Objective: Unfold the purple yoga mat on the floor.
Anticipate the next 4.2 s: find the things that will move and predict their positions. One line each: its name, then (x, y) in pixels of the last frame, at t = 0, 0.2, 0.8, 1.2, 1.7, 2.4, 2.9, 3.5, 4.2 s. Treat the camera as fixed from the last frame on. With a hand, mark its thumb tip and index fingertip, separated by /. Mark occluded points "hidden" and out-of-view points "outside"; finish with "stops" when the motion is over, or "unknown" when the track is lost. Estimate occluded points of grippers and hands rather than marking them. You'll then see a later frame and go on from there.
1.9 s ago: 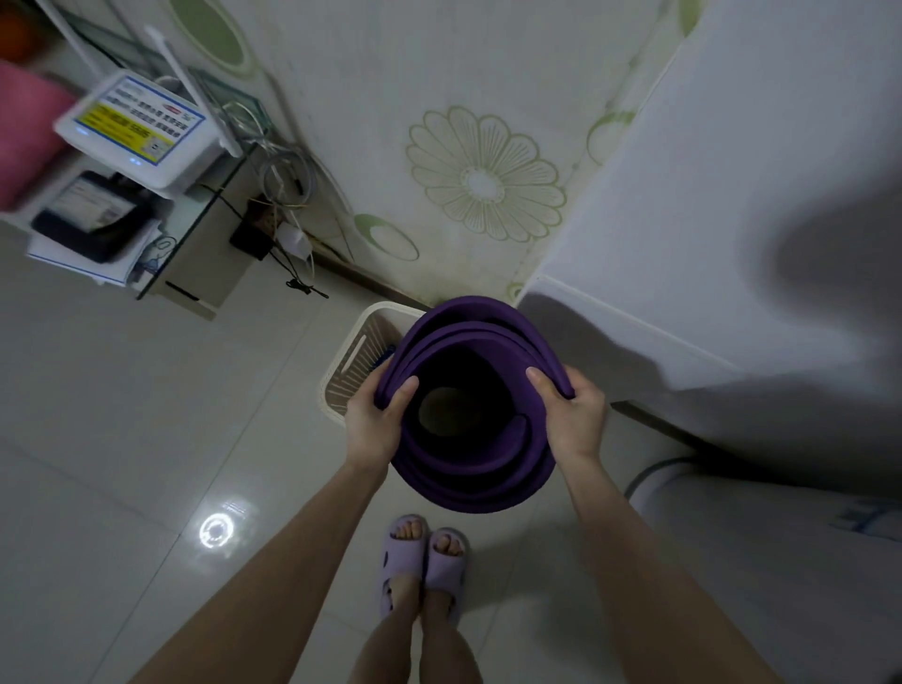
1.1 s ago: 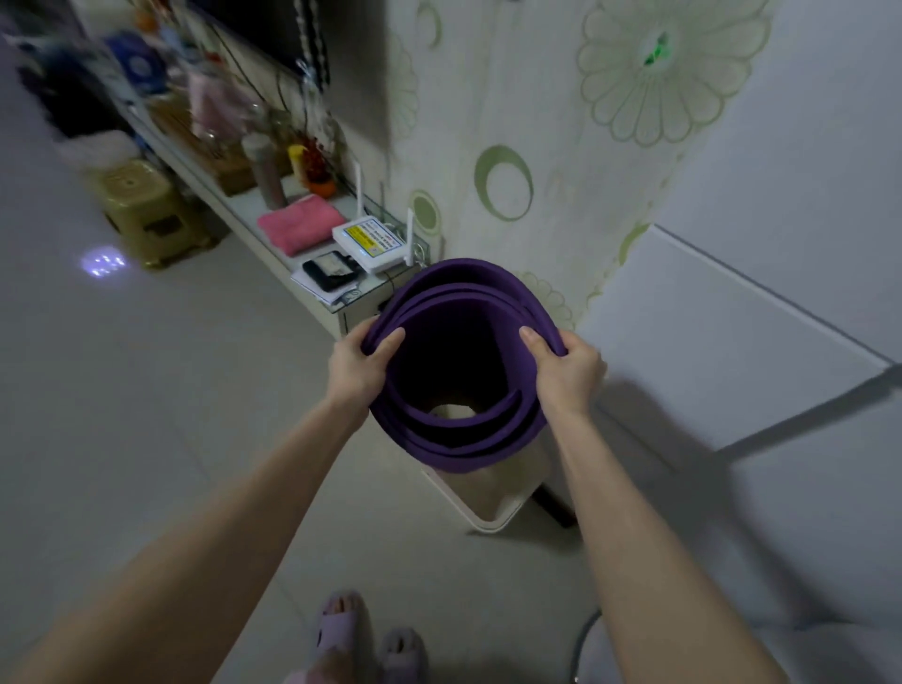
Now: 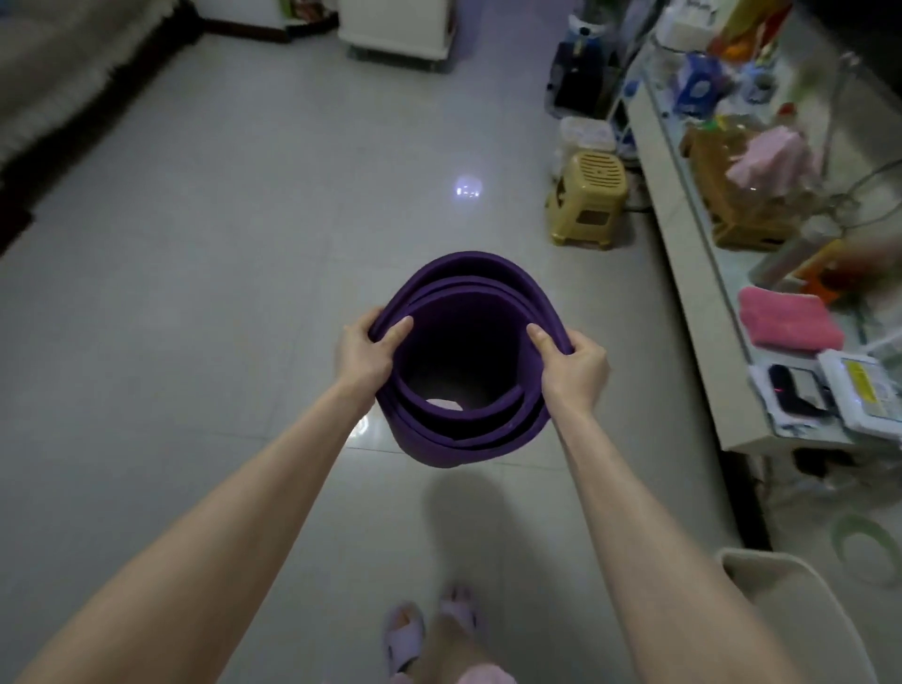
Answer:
purple yoga mat: (467, 358) (375, 314) (235, 186) (189, 129) (227, 98) (300, 104) (323, 121) (278, 122) (238, 128)
left hand: (409, 315)/(408, 313) (319, 279)/(317, 276) (182, 162)/(184, 165) (150, 105)/(155, 107) (210, 74)/(216, 75) (304, 84)/(311, 86) (333, 106)/(341, 109) (293, 99)/(301, 109) (248, 108)/(246, 123)
right hand: (532, 322)/(544, 350) (430, 270)/(440, 296) (276, 152)/(285, 169) (231, 112)/(237, 125) (264, 95)/(262, 105) (320, 113)/(318, 119) (334, 131)/(327, 132) (287, 124)/(300, 148) (248, 118)/(261, 169)

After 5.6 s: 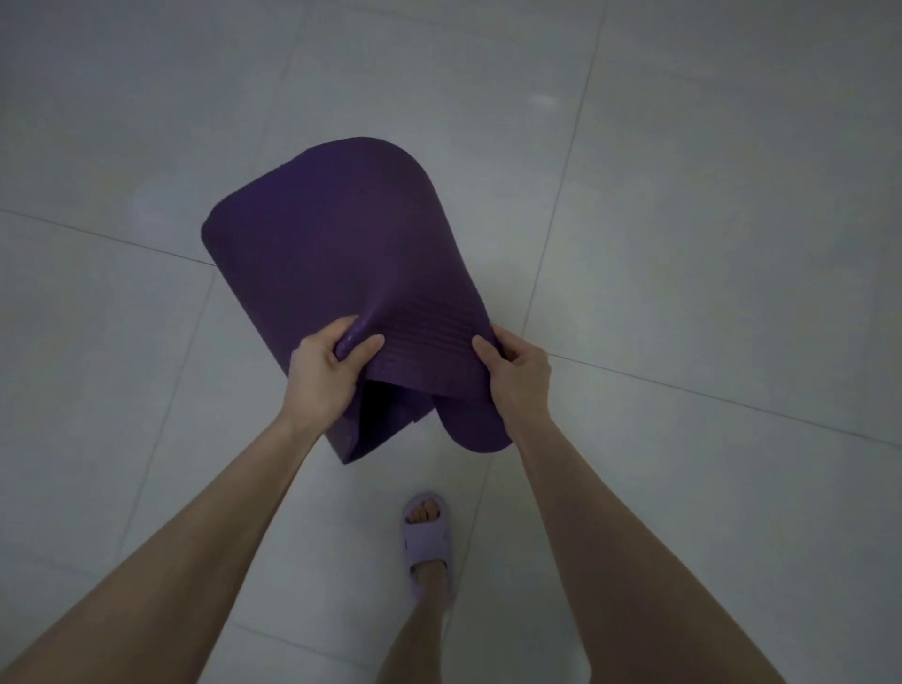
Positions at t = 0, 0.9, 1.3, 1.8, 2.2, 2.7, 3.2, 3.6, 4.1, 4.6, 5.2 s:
purple yoga mat: (359, 282) (618, 334) (547, 332) (524, 336) (522, 337) (556, 346) (574, 343) (589, 345) (608, 339) (547, 326) (528, 320)
left hand: (379, 333)/(385, 322) (698, 412)/(683, 393) (616, 404)/(605, 387) (585, 387)/(571, 372) (587, 378)/(567, 344) (604, 395)/(605, 366) (606, 378)/(582, 338) (618, 379)/(603, 342) (549, 364)/(523, 331) (473, 343)/(431, 326) (475, 338)/(439, 335)
right hand: (475, 338)/(475, 326) (781, 417)/(787, 405) (676, 403)/(679, 393) (630, 371)/(648, 344) (607, 370)/(615, 338) (632, 375)/(644, 339) (639, 382)/(655, 341) (650, 387)/(669, 347) (572, 353)/(579, 307) (476, 328)/(466, 278) (472, 327)/(427, 279)

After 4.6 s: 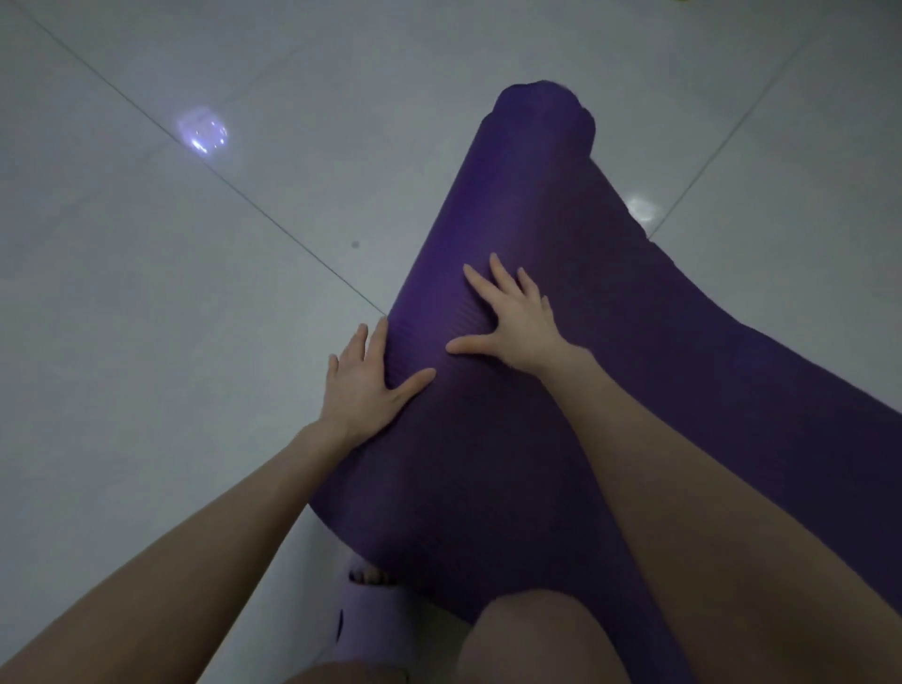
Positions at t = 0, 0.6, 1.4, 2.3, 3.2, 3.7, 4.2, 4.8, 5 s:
purple yoga mat: (564, 395) (537, 371) (552, 390) (503, 369) (457, 345) (414, 312) (385, 294) (370, 287) (355, 278)
left hand: (430, 366)/(379, 312) (436, 360)/(383, 331) (421, 408)/(382, 344) (386, 325)/(328, 303) (286, 328)/(246, 292) (269, 286)/(242, 284) (242, 272)/(175, 260) (216, 258)/(170, 244) (204, 222)/(138, 208)
right hand: (444, 343)/(467, 259) (440, 343)/(407, 240) (473, 362)/(461, 271) (404, 310)/(389, 224) (320, 285)/(316, 213) (285, 272)/(295, 224) (284, 253)/(284, 178) (260, 237)/(245, 160) (239, 224)/(226, 147)

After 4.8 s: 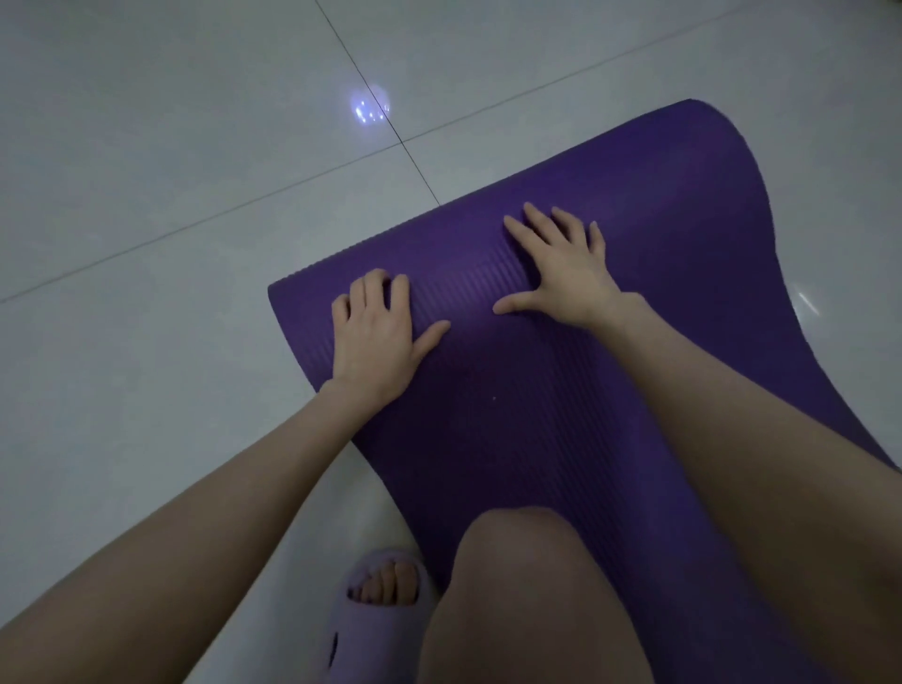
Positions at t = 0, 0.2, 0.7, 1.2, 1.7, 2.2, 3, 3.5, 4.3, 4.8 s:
purple yoga mat: (606, 416) (581, 389) (560, 372) (559, 377) (565, 393) (570, 399) (555, 390) (550, 379) (618, 428) (634, 461)
left hand: (443, 318)/(397, 282) (441, 269)/(370, 225) (431, 281)/(372, 233) (407, 308)/(378, 256) (436, 370)/(419, 314) (425, 296)/(377, 271) (406, 298)/(386, 247) (428, 295)/(405, 247) (517, 380)/(512, 317) (541, 408)/(540, 342)
right hand: (492, 304)/(508, 212) (472, 280)/(481, 184) (460, 260)/(469, 190) (478, 268)/(487, 216) (447, 266)/(457, 188) (453, 283)/(474, 227) (475, 261)/(488, 196) (473, 279)/(489, 228) (553, 395)/(589, 343) (589, 449)/(637, 403)

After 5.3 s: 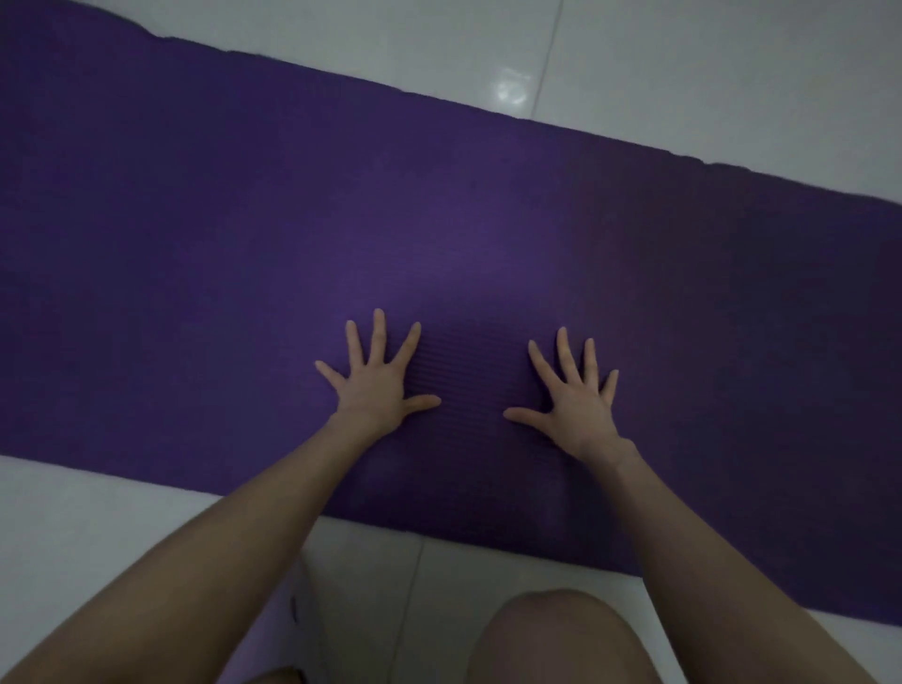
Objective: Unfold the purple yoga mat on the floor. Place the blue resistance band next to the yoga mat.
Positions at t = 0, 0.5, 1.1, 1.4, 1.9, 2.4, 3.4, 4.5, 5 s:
purple yoga mat: (458, 331) (549, 350) (534, 420) (534, 449) (532, 451) (532, 455) (531, 460) (437, 355) (437, 355)
left hand: (442, 397)/(418, 321) (516, 442)/(478, 361) (487, 513)/(449, 421) (508, 538)/(460, 446) (531, 558)/(493, 459) (540, 564)/(499, 469) (535, 569)/(497, 474) unknown
right hand: (503, 407)/(531, 339) (584, 437)/(623, 367) (542, 514)/(593, 445) (585, 560)/(637, 485) (579, 574)/(641, 504) (618, 594)/(673, 518) (612, 587)/(674, 524) unknown

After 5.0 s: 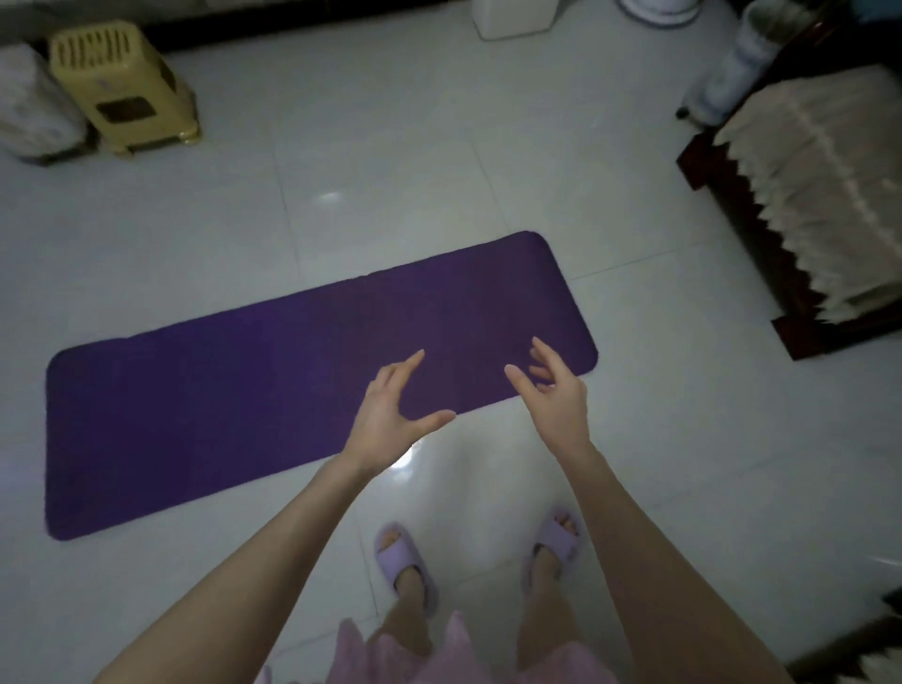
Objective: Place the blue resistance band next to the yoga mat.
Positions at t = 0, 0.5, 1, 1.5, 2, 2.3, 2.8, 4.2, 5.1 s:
left hand: (452, 409)/(420, 347) (835, 363)/(778, 291) outside outside outside outside outside outside outside
right hand: (508, 369)/(532, 339) (858, 338)/(870, 313) outside outside outside outside outside outside outside

